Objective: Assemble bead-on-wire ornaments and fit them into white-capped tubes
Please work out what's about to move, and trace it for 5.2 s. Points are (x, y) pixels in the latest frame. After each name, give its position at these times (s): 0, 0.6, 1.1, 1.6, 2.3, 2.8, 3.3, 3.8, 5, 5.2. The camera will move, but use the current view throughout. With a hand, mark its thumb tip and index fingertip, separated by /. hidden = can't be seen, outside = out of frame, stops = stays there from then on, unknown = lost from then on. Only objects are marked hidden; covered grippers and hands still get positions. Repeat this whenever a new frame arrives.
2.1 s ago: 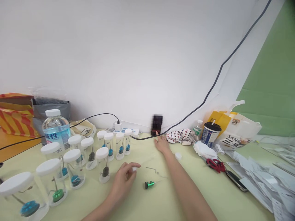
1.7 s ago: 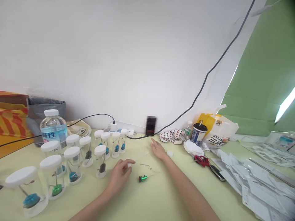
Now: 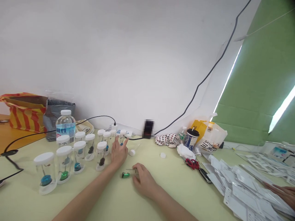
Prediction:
clear tube with white ends: (113, 140) (143, 160) (142, 160) (135, 158) (125, 154) (127, 145) (135, 146) stops
clear tube with white ends: (123, 137) (123, 137) (123, 137) (123, 137) (123, 137) (123, 137) (123, 137) (121, 144) (140, 157) (140, 157)
blue bead on wire: (126, 154) (138, 163) hidden hidden (132, 161) (134, 165) stops
blue bead on wire: (119, 143) (119, 143) (119, 143) (119, 143) (119, 143) (119, 143) (119, 143) hidden (138, 156) (139, 156)
left hand: (125, 147)/(128, 139) (139, 164)/(146, 159) (140, 158)/(140, 159) (135, 155)/(136, 154) (125, 145)/(123, 147) (125, 145)/(122, 144) (127, 153)/(128, 144) (123, 152)/(123, 149) (137, 152)/(135, 153) (138, 152)/(134, 155)
right hand: (137, 178)/(133, 170) (155, 152)/(152, 154) (151, 157)/(151, 157) (145, 167)/(141, 156) (143, 168)/(140, 166) (153, 157)/(153, 159) (156, 160)/(154, 157) (150, 162)/(146, 160) (152, 155)/(149, 157) (153, 154)/(150, 157)

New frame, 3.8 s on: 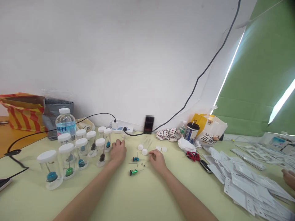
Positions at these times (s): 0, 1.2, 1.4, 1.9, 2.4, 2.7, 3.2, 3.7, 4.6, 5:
clear tube with white ends: (122, 140) (141, 152) (140, 152) (139, 152) (137, 148) (136, 150) (136, 151) (130, 149) (127, 139) (127, 139)
blue bead on wire: hidden (139, 150) (140, 151) (138, 150) (132, 149) (132, 150) (134, 151) (141, 170) stops
left hand: (124, 148)/(124, 145) (138, 147)/(136, 148) (139, 147)/(136, 150) (136, 146)/(133, 150) (131, 147)/(129, 150) (133, 144)/(131, 151) (132, 142)/(132, 149) (125, 139)/(122, 145) (119, 143)/(122, 135) (115, 140)/(113, 129)
right hand: (151, 156)/(148, 154) (153, 149)/(150, 152) (154, 149)/(151, 151) (152, 151)/(150, 150) (151, 154)/(150, 150) (150, 158)/(145, 150) (149, 158)/(142, 156) (149, 158)/(144, 159) (158, 154)/(156, 152) (157, 154)/(155, 152)

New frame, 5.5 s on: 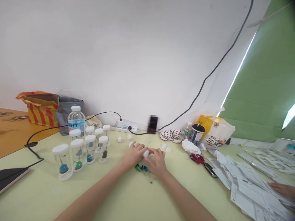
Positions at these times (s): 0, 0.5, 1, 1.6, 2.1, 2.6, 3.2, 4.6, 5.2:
clear tube with white ends: (139, 149) (146, 151) (140, 149) (137, 148) (130, 145) (132, 144) (135, 143) hidden hidden
clear tube with white ends: (103, 150) (103, 150) (103, 150) (103, 150) (103, 150) (103, 150) (103, 150) (142, 153) (144, 150)
blue bead on wire: hidden (140, 150) (135, 149) (140, 151) (140, 158) stops
left hand: (141, 153)/(147, 150) (143, 153)/(143, 149) (136, 142)/(133, 148) (134, 141)/(132, 145) (125, 136)/(124, 139) unknown
right hand: (147, 158)/(149, 151) (156, 150)/(155, 151) (152, 155)/(150, 151) (150, 157)/(147, 155) (153, 158)/(150, 158) (158, 152)/(159, 152) (161, 154)/(159, 150) (151, 152)/(151, 153) (156, 149)/(154, 152)

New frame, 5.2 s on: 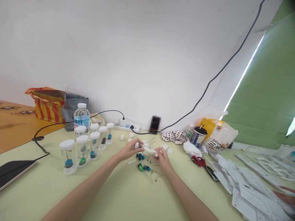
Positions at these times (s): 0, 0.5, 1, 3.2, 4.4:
clear tube with white ends: (147, 150) (146, 150) (140, 150) (136, 144) hidden
clear tube with white ends: (110, 134) (110, 134) (110, 134) hidden (143, 149)
dark bead on wire: hidden hidden (133, 148) (138, 155) (138, 155)
left hand: (144, 149)/(143, 145) (143, 146)/(140, 149) (134, 141)/(132, 148) (121, 134)/(126, 129) (142, 147)/(138, 149)
right hand: (158, 149)/(156, 152) (157, 150)/(155, 152) (152, 156)/(150, 151) (161, 152)/(159, 151) (156, 152)/(157, 148)

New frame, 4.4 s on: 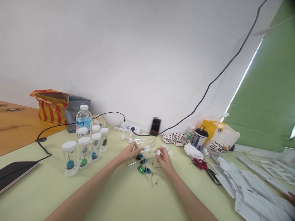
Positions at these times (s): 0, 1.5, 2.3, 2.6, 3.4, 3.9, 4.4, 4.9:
clear tube with white ends: (144, 150) (137, 146) (137, 147) hidden hidden hidden hidden hidden
clear tube with white ends: (104, 139) (104, 139) (104, 139) (104, 139) (112, 146) (146, 157) (149, 154) (143, 154)
dark bead on wire: (105, 142) (105, 142) (105, 142) (105, 142) hidden hidden hidden (139, 153)
left hand: (143, 148)/(139, 151) (132, 138)/(131, 144) (135, 149)/(137, 148) (129, 141)/(131, 135) (121, 146)/(123, 142) (149, 159)/(152, 154) (145, 156)/(143, 153) (138, 145)/(135, 152)
right hand: (157, 154)/(158, 150) (154, 160)/(151, 160) (157, 156)/(159, 160) (161, 157)/(159, 157) (156, 159)/(154, 156) (152, 161)/(153, 154) (158, 153)/(155, 157) (154, 159)/(153, 154)

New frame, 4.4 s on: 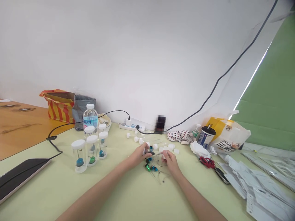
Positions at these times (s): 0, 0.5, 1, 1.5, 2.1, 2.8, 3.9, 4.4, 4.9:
clear tube with white ends: (155, 152) (149, 152) (146, 149) (140, 144) (141, 145) (146, 146) hidden hidden hidden
clear tube with white ends: (103, 145) (103, 145) (103, 145) (103, 145) (103, 145) (103, 145) (147, 156) (154, 154) (152, 154)
left hand: (151, 154)/(149, 151) (144, 143)/(140, 150) (140, 142)/(138, 150) (139, 138)/(133, 143) (139, 147)/(137, 144) (123, 134)/(125, 128) (156, 158)/(161, 154) (151, 153)/(150, 152) (147, 145)/(145, 153)
right hand: (164, 151)/(161, 155) (160, 157)/(159, 152) (158, 160)/(154, 151) (160, 160)/(157, 160) (164, 153)/(166, 154) (167, 156)/(165, 154) (158, 157)/(158, 152) (166, 149)/(163, 156) (163, 152)/(161, 152)

